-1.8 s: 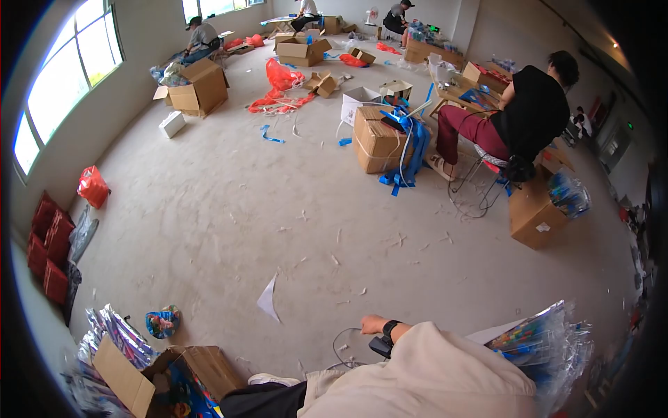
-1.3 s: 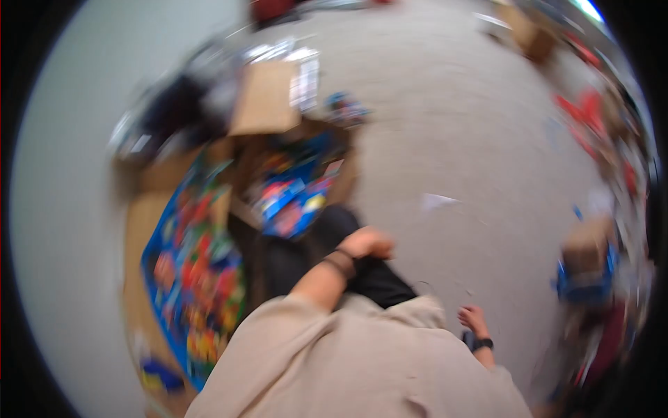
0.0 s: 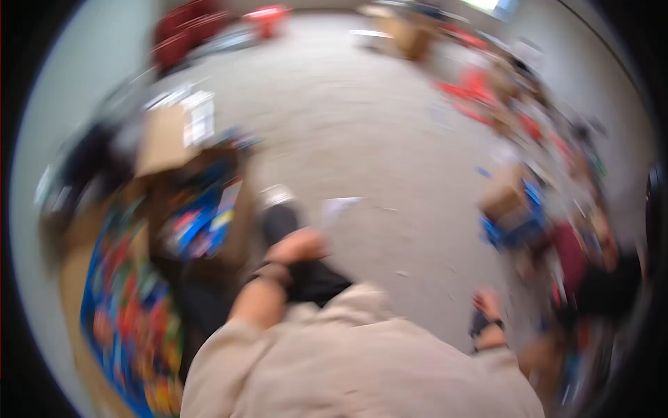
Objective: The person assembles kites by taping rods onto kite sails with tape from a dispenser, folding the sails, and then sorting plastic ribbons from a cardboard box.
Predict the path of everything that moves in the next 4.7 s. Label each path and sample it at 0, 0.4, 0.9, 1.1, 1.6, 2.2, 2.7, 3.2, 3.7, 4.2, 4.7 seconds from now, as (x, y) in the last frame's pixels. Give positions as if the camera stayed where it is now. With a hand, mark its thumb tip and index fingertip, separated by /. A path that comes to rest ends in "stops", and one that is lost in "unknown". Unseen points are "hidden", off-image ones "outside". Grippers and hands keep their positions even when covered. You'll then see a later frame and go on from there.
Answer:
left hand: (322, 260)/(313, 256) (328, 254)/(324, 253) (325, 239)/(323, 233) (334, 245)/(334, 239) (340, 231)/(337, 228) (344, 226)/(339, 225) (332, 234)/(330, 230) (365, 241)/(367, 232) (378, 255)/(382, 224) (378, 251)/(373, 229) (338, 250)/(336, 250)
right hand: (479, 294)/(480, 297) (461, 300)/(460, 300) (379, 309)/(379, 314) (374, 324)/(373, 329) (353, 274)/(344, 271) (332, 253)/(325, 250) (333, 260)/(328, 258) (372, 243)/(377, 241) (372, 237)/(388, 210) (384, 228)/(400, 212) (405, 288)/(409, 289)

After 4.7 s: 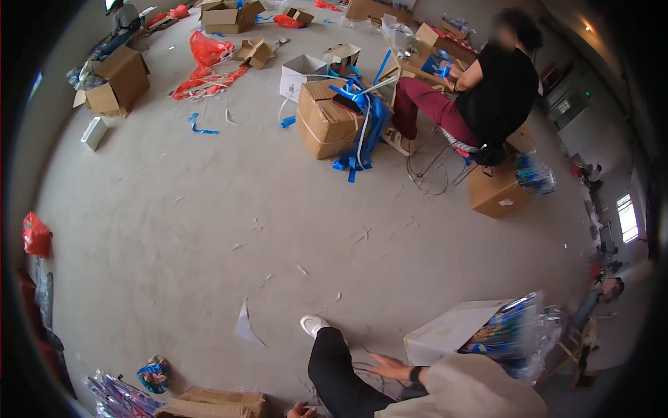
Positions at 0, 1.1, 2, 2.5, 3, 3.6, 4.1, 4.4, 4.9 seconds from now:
left hand: (310, 409)/(306, 402) (279, 373)/(273, 369) unknown
right hand: (368, 373)/(367, 357) (408, 354)/(409, 348) unknown

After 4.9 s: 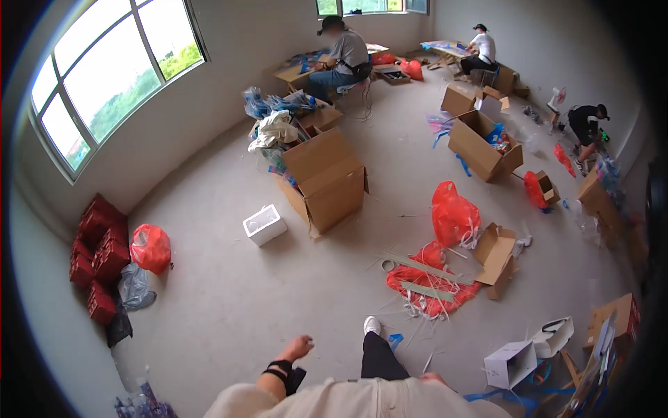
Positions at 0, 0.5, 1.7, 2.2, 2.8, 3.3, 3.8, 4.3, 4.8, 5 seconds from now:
blue plastic ribbon: hidden hidden (311, 104) (311, 104) (311, 104) (310, 104) (307, 99) (306, 101) (295, 92) (310, 88)
left hand: (313, 345)/(311, 340) (299, 308)/(294, 312) (349, 125)/(347, 129) (319, 96)/(317, 98) (322, 93)/(321, 95) (316, 99)/(316, 101) (305, 97)/(307, 98) (300, 92)/(299, 91) (297, 85)/(296, 84) (310, 81)/(311, 82)
right hand: (418, 380)/(418, 379) (417, 240)/(416, 243) (380, 110)/(381, 110) (326, 90)/(327, 91) (308, 100)/(308, 100) (310, 99)/(309, 99) (307, 93)/(307, 94) (318, 95)/(319, 96) (327, 93)/(327, 94) (318, 85)/(318, 90)

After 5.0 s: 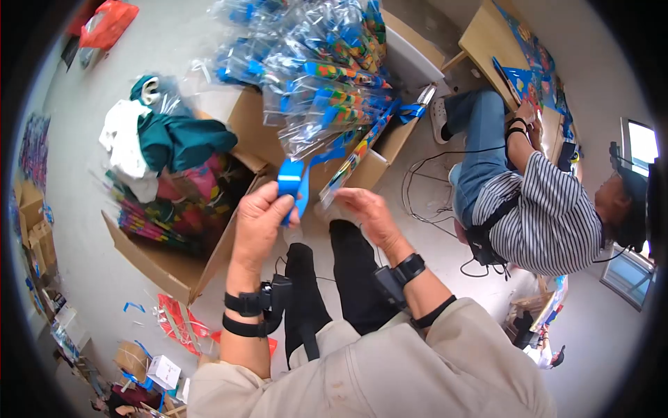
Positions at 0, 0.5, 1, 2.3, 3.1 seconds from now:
blue plastic ribbon: (295, 183) (200, 295) (161, 382) (58, 324) (44, 317)
left hand: (293, 196)/(301, 197) (201, 311)/(203, 309) (180, 405)/(184, 406) (57, 352)/(58, 353) unknown
right hand: (355, 194)/(341, 190) (182, 307)/(174, 305) (118, 363)/(121, 365) (52, 326)/(54, 327) (41, 320)/(42, 321)

